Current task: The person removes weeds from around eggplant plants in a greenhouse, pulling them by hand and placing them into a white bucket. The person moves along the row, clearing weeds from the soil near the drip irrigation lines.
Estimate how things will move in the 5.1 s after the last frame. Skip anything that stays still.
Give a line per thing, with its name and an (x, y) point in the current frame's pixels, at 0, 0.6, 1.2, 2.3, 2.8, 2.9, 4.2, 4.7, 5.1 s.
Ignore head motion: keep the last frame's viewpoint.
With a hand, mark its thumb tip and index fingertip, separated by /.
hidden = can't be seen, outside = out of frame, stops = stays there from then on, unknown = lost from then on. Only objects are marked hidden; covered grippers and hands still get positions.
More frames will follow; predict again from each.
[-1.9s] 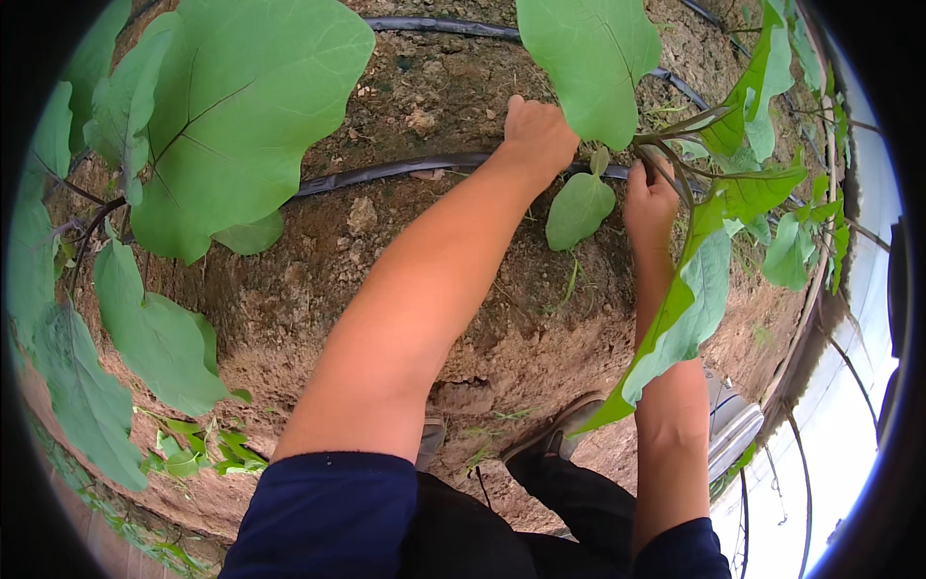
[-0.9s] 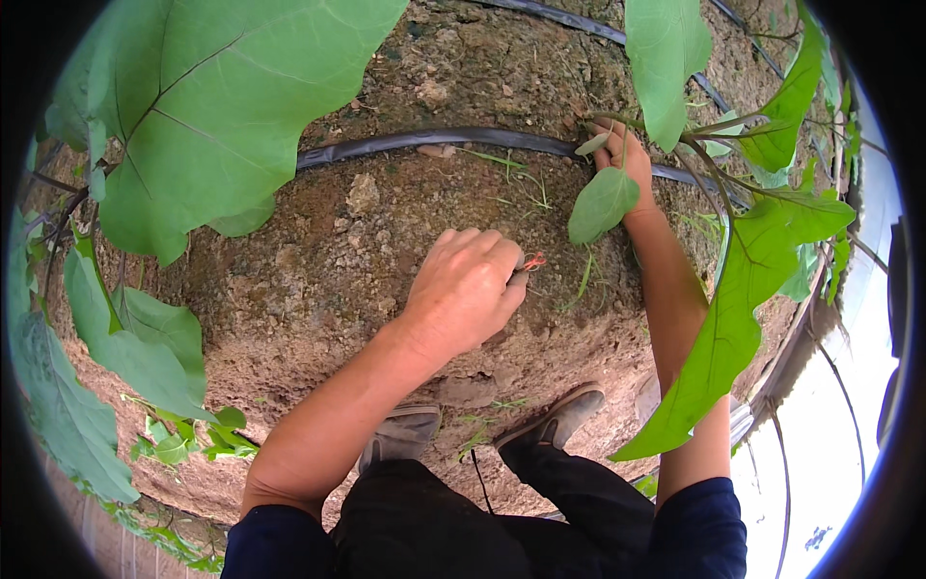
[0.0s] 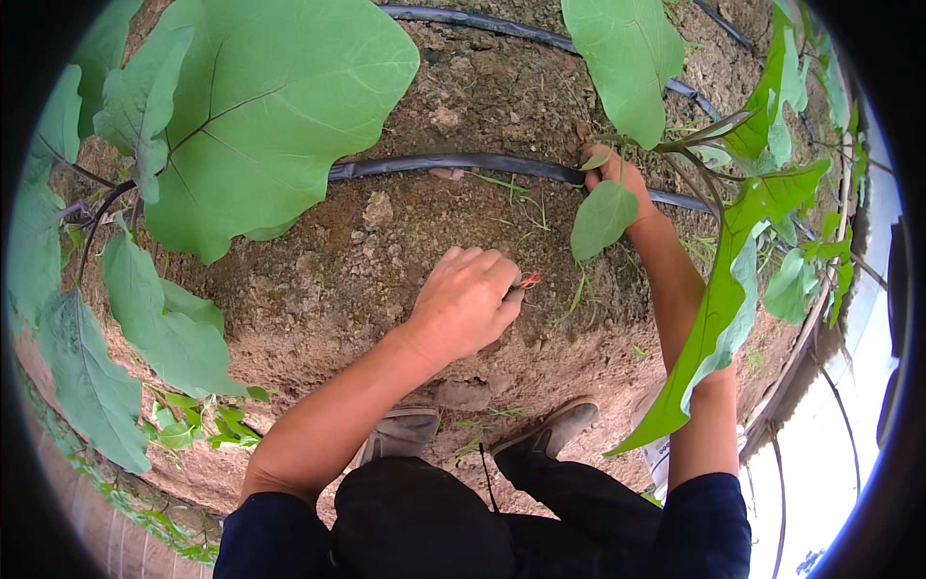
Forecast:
right hand: (593, 171)/(587, 156) (595, 177)/(591, 161) (604, 170)/(606, 159) (620, 158)/(626, 157) (601, 171)/(609, 161) (607, 170)/(614, 160) (595, 167)/(607, 172) (656, 177)/(649, 182) (578, 435)/(576, 424)

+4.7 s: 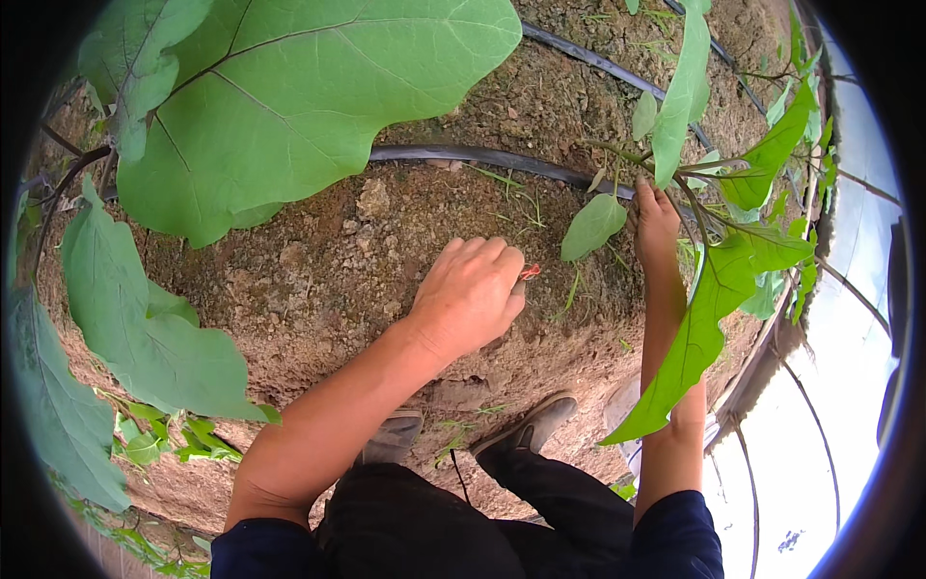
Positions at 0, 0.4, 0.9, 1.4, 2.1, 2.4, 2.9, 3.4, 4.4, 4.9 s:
small red-tipped cutting tool: (527, 272) (515, 282) (473, 342) (478, 342) (481, 348) (480, 347) (477, 345) (478, 349) (470, 347) (458, 340)
left hand: (517, 288)/(507, 276) (504, 301)/(497, 287) (464, 361)/(462, 348) (467, 360)/(470, 343) (470, 362)/(463, 352) (470, 362)/(462, 350) (468, 360)/(464, 349) (469, 363)/(457, 356) (460, 360)/(448, 355) (454, 352)/(446, 349)
right hand: (641, 180)/(633, 184) (569, 428)/(568, 418) (575, 247)/(586, 237) (583, 238)/(590, 232) (615, 241)/(616, 228) (622, 228)/(624, 222) (633, 164)/(625, 166) (622, 145)/(612, 142) (663, 171)/(658, 168) (668, 151)/(657, 140)

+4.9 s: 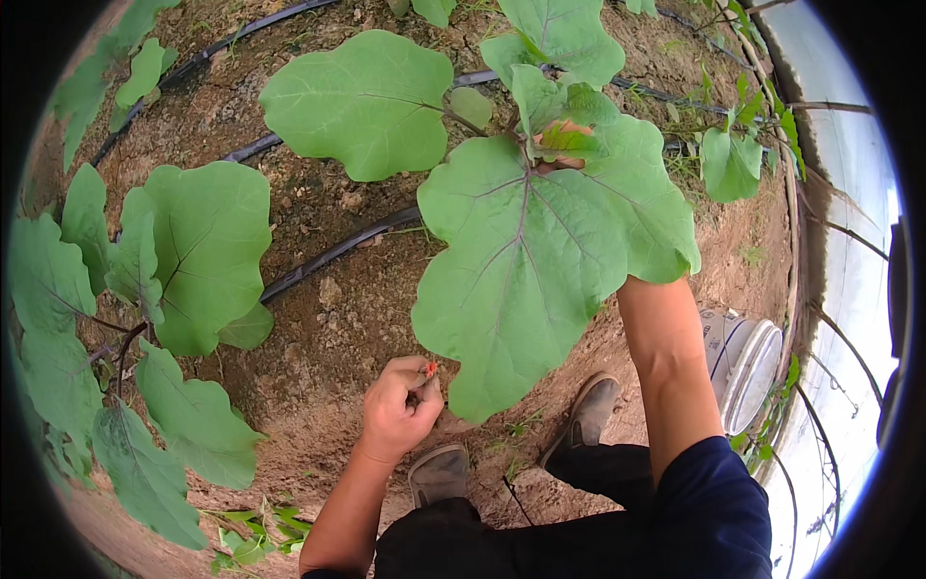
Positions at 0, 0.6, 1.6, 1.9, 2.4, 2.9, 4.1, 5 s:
small green weed sprig: hidden hidden (682, 266) (682, 266) (673, 248) (665, 232) hidden hidden
left hand: (434, 381)/(419, 380) (436, 382)/(420, 379) (618, 336)/(623, 315) (582, 235)/(586, 221) (545, 217)/(538, 200) (547, 208)/(541, 190) (549, 231)/(551, 202) (558, 192)/(549, 182)
right hand: (549, 115)/(538, 112) (545, 136)/(531, 130) (649, 306)/(639, 300) (636, 253)/(628, 232) (600, 243)/(584, 229) (608, 219)/(598, 209) (679, 200)/(666, 194) (699, 189)/(699, 184)

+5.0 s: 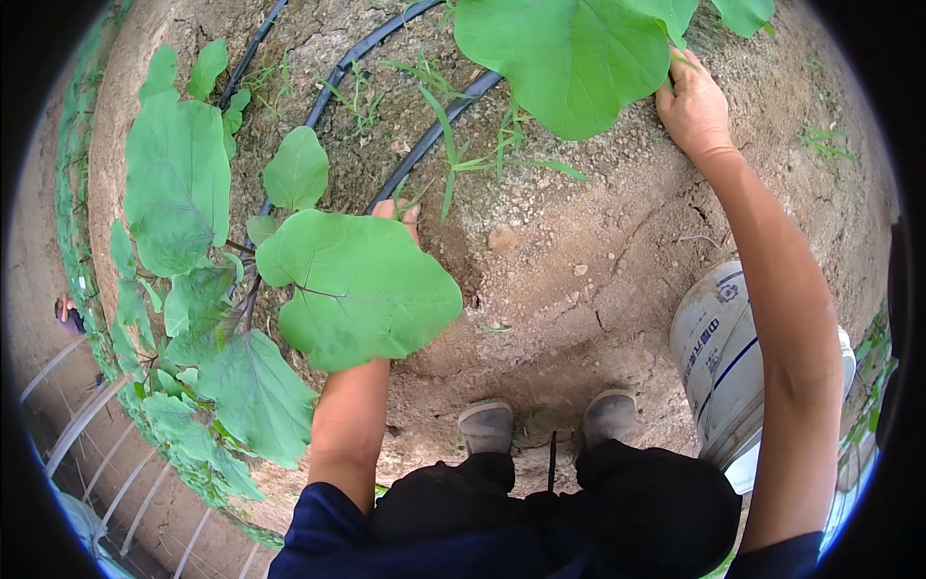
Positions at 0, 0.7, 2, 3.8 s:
long-bladed grass weed: (454, 162) (441, 156) (403, 100) hidden
left hand: (411, 207)/(400, 200) (414, 187)/(407, 181) (438, 148)/(422, 154) (507, 129)/(507, 117)
right hand: (659, 61)/(659, 51) (651, 76)/(653, 60) (649, 80)/(658, 58) (664, 81)/(666, 64)

